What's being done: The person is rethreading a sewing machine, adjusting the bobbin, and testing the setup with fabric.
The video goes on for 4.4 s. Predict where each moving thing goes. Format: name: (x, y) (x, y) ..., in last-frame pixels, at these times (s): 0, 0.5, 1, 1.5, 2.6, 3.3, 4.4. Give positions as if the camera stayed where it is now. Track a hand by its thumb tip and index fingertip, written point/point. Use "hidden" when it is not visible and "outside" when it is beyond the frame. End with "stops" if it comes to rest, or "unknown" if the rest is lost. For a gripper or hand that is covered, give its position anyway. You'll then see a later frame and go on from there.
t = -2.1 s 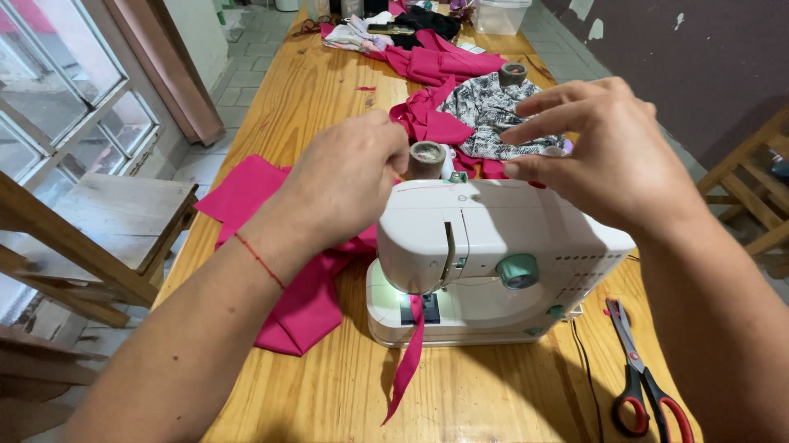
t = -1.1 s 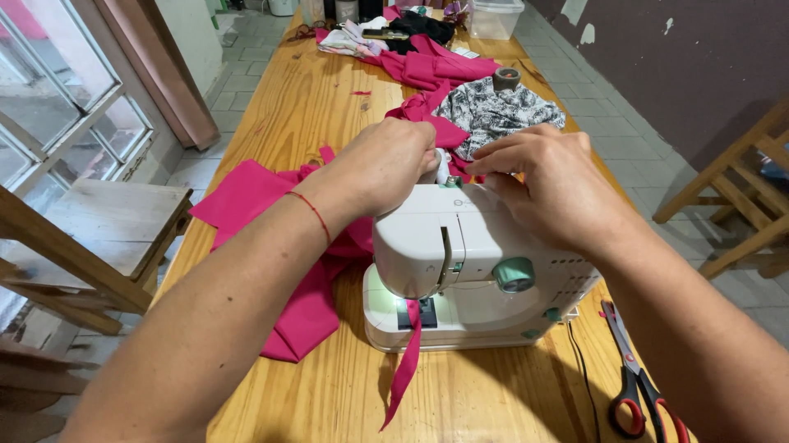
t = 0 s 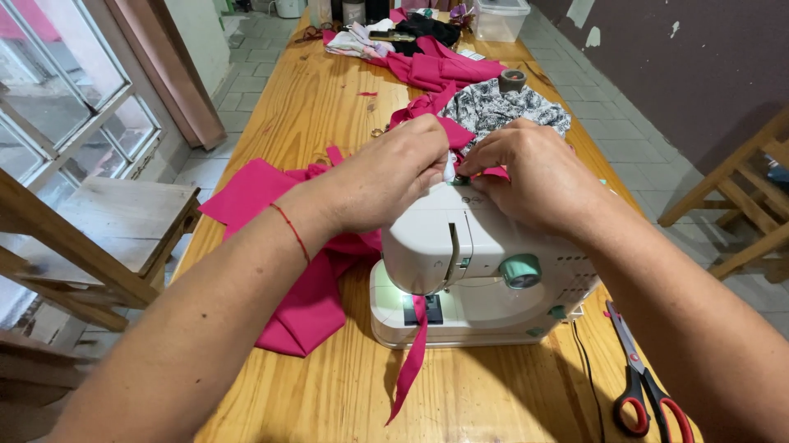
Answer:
pink sewing thread: (454, 172) (458, 178) (460, 175) (462, 171) (468, 175) (494, 274) (453, 322)
left hand: (443, 176)/(432, 176) (453, 168)/(450, 178) (443, 172)/(450, 172) (440, 168)/(438, 175) (451, 177)/(448, 187) (491, 307)/(487, 314) (452, 345)/(455, 345)
right hand: (480, 183)/(466, 178) (478, 184)/(463, 177) (480, 176)/(475, 175) (481, 180)/(477, 176) (481, 177)/(479, 175) (516, 288)/(502, 281) (449, 300)/(445, 318)

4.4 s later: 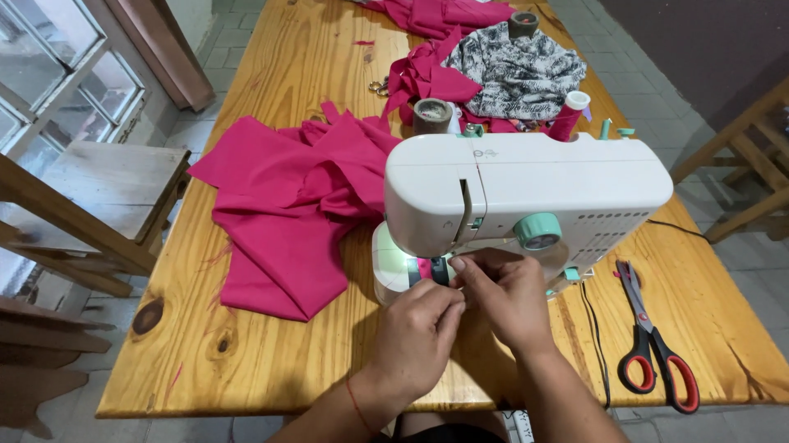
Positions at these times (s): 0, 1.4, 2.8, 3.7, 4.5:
pink sewing thread: (461, 281) (483, 177) (531, 135) (543, 133) (544, 135)
left hand: (460, 304)/(463, 304) (450, 147)/(459, 168) (469, 137)/(488, 164) (474, 140)/(495, 164) (487, 136)/(497, 170)
right hand: (456, 258)/(452, 277) (655, 258)/(617, 269) (654, 200)/(641, 160) (675, 161)/(639, 215) (665, 176)/(631, 209)

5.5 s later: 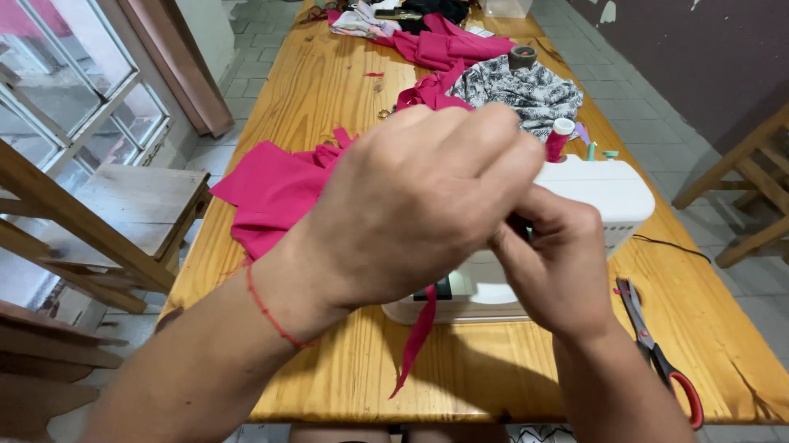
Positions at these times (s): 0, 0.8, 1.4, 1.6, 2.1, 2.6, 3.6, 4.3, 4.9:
pink sewing thread: (515, 215) (464, 288) (470, 277) (466, 267) (476, 250) (475, 201) (462, 206) (429, 274) (431, 296)
left hand: (512, 148)/(498, 179) (469, 299)/(486, 249) (453, 268)/(468, 273) (459, 260)/(455, 269) (464, 253)/(455, 263) (451, 212)/(456, 195) (456, 211)/(458, 199) (353, 251)/(353, 263) outside
right hand: (471, 211)/(486, 231) (479, 284)/(472, 185) (487, 282)/(455, 222) (470, 285)/(468, 245) (480, 250)/(477, 253) (487, 203)/(483, 204) (473, 207)/(474, 205) (462, 295)/(449, 288) (452, 295)/(434, 296)

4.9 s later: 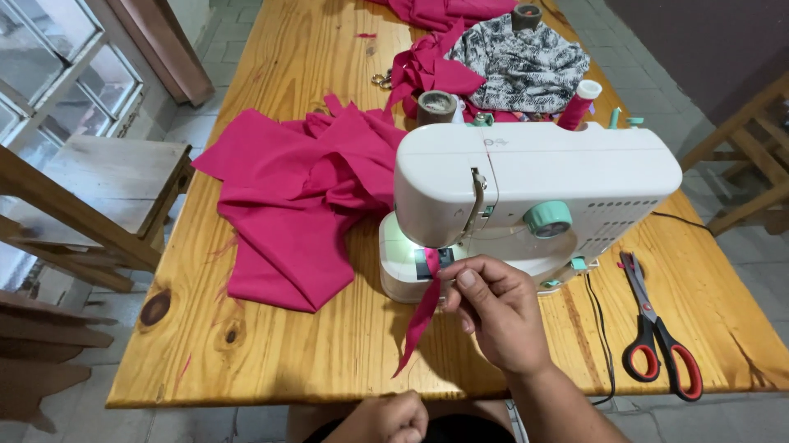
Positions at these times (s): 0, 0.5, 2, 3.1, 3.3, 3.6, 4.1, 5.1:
pink fabric strip: (422, 314) (422, 314) (422, 314) (409, 327) (399, 325) (390, 339) (399, 332) (411, 291)
pink sewing thread: (441, 276) (449, 254) (483, 235) (453, 250) (438, 248) (441, 252) (439, 255) (498, 178)
left hand: (416, 437)/(415, 430) (447, 435)/(440, 436) (441, 316)/(460, 303) (417, 272)/(443, 263) (414, 265)/(410, 281) (421, 269)/(436, 265) (423, 273)/(427, 277) (418, 197)/(435, 184)
right hand: (462, 274)/(442, 275) (450, 249)/(459, 253) (438, 393)/(444, 405) (442, 386)/(440, 394) (429, 406)/(436, 421) (422, 417)/(429, 427) (440, 418)/(430, 420) (493, 208)/(477, 218)

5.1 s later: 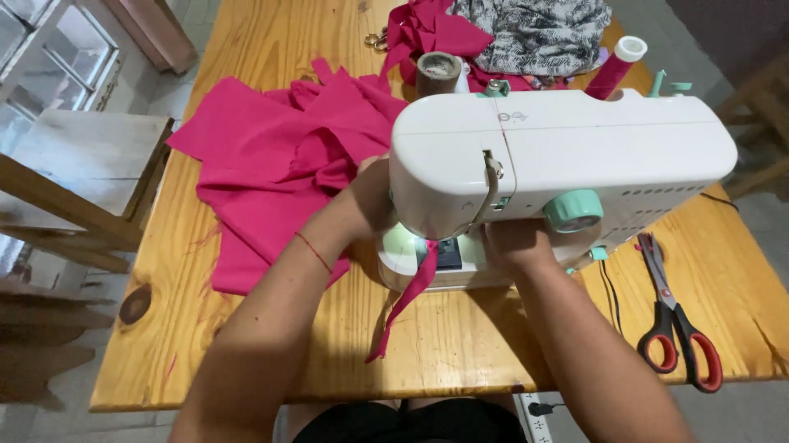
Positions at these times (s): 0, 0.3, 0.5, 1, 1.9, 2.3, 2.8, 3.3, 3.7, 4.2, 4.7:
red and black scissors: (668, 305) (668, 305) (668, 305) (668, 305) (668, 305) (668, 305) (665, 302) (669, 313) (674, 316) (699, 340) (649, 374)
pink fabric strip: (412, 289) (417, 286) (425, 291) (431, 291) (360, 311) (368, 334) (370, 326) (369, 308) (366, 305) (362, 308) (359, 305)
left hand: (418, 187)/(437, 170) (407, 194)/(431, 174) (407, 204)/(433, 184) (385, 211)/(402, 201) (323, 243)/(339, 259) (358, 263)/(362, 260) (363, 258)/(364, 264) (338, 240)/(345, 244) (333, 266)/(342, 266) (327, 296)/(341, 301) (350, 278)/(356, 284)
right hand: (503, 196)/(484, 207) (515, 195)/(499, 197) (518, 199)/(506, 196) (513, 199)/(510, 193) (494, 210)/(491, 203) (521, 302)/(510, 296) (635, 326)/(656, 323) (658, 323)/(690, 317) (675, 352)/(692, 348) (689, 377)/(702, 372) (614, 442)/(614, 358)

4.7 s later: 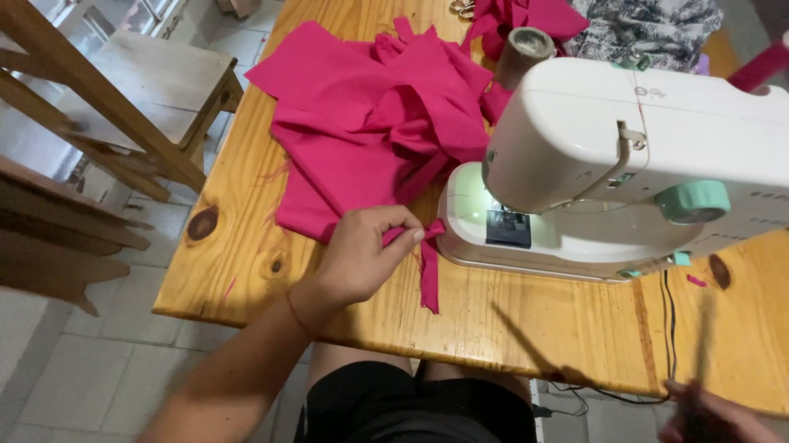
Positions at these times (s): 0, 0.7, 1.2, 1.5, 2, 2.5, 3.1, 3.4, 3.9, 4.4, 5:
red and black scissors: (697, 384) (522, 333) (489, 325) (476, 319) (474, 316) (536, 362) (765, 382) (763, 354) outside outside outside
pink sewing thread: (644, 129) (644, 129) (644, 129) (644, 129) (644, 129) (644, 129) (536, 216) (551, 273) (512, 364) (474, 386) (463, 407)
left hand: (419, 230)/(423, 238) (402, 246)/(408, 252) (410, 258)/(411, 260) (410, 261)/(411, 261) (412, 263)/(413, 263) (339, 185)/(340, 189) (505, 224)/(498, 224) (489, 281)/(478, 295) (482, 364)/(483, 362) (466, 387)/(469, 389) (465, 400)/(463, 406)
right hand: (644, 442)/(660, 363) (527, 389)/(533, 335) (483, 391)/(482, 345) (475, 384)/(475, 339) (474, 371)/(473, 338) (560, 410)/(542, 366) (759, 439)/(775, 404) (737, 406)/(764, 373) outside outside outside

